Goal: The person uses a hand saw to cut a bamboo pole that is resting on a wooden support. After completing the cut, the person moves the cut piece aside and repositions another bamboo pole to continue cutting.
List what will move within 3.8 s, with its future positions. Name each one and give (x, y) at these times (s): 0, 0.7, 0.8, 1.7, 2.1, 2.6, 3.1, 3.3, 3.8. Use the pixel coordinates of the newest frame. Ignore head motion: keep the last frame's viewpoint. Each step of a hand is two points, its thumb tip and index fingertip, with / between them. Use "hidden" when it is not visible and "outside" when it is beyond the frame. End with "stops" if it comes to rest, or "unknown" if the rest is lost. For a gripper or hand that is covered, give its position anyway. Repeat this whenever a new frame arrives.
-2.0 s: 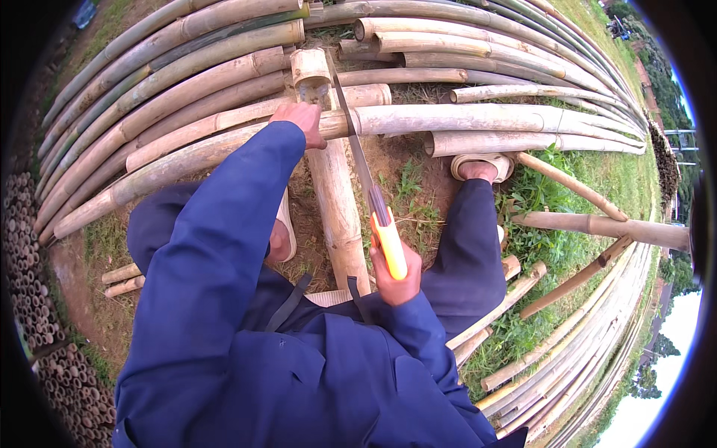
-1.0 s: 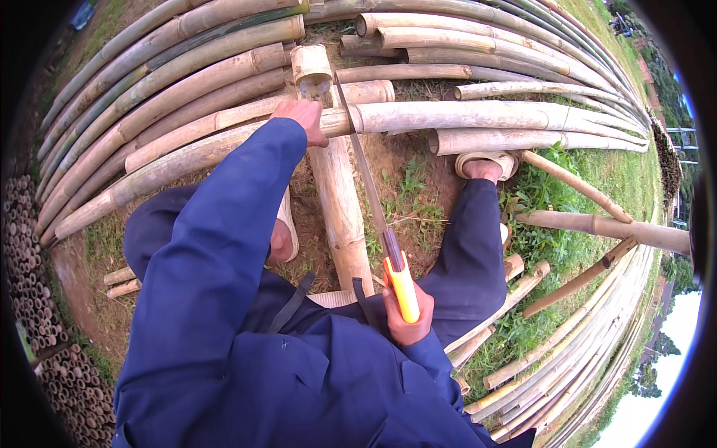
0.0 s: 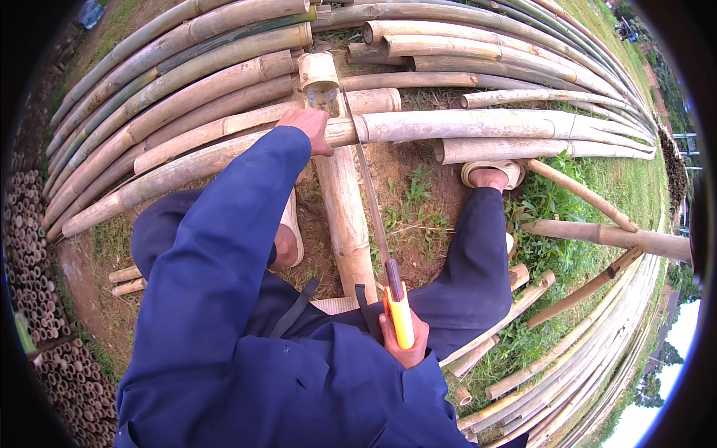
hand saw with yellow-orange handle: (390, 264) (380, 191) (375, 159) (386, 243) (385, 247) (370, 156) (389, 204) (399, 260) (391, 264)
right hand: (382, 306)/(388, 287) (375, 245)/(378, 240) (369, 212)/(373, 211) (376, 280)/(383, 267) (374, 286)/(381, 278) (368, 200)/(373, 196) (382, 259)/(388, 248) (390, 298)/(396, 283) (383, 301)/(390, 285)

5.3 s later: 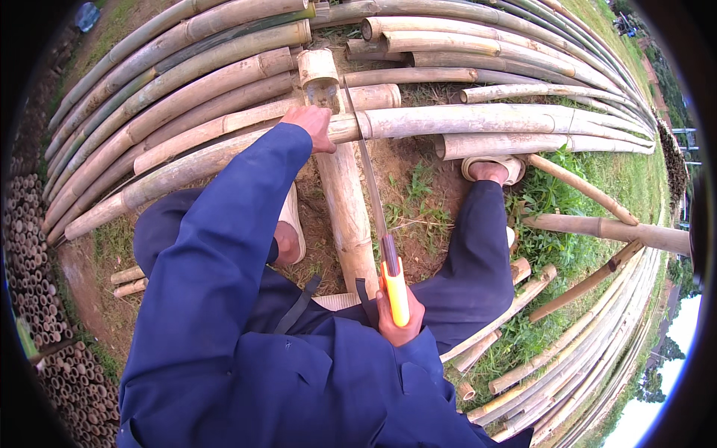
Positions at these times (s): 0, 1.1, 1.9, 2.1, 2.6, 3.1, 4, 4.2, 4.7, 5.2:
hand saw with yellow-orange handle: (388, 244) (385, 238) (381, 164) (393, 157) (416, 251) (419, 270) (397, 162) (418, 266) (414, 230) (399, 190)
long pale bamboo pole: (344, 128) (344, 128) (347, 128) (359, 126) stops
left hand: (328, 147)/(319, 125) (329, 150)/(318, 127) (335, 147)/(323, 123) (346, 144)/(335, 123) stops
right hand: (378, 283)/(385, 268) (378, 275)/(385, 268) (380, 210)/(385, 208) (388, 201)/(393, 198) (410, 292)/(415, 276) (410, 311)/(417, 293) (391, 217)/(395, 212) (409, 306)/(416, 289) (408, 279)/(413, 266) (394, 243)/(398, 238)

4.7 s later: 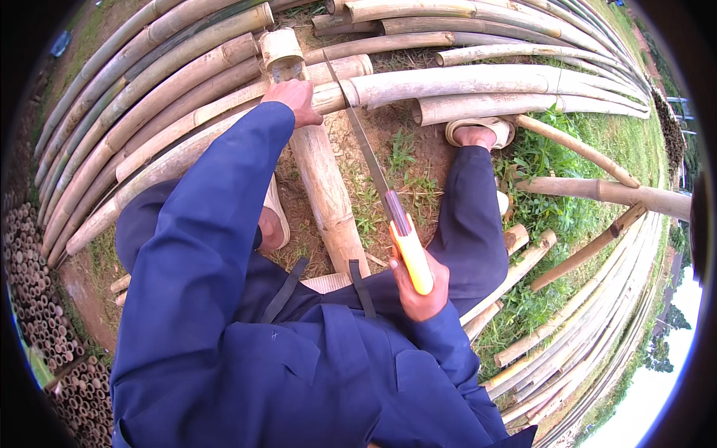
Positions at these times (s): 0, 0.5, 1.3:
hand saw with yellow-orange handle: (393, 202) (374, 160) (392, 213)
right hand: (391, 254)/(395, 240) (374, 217)/(378, 211) (388, 258)/(392, 242)

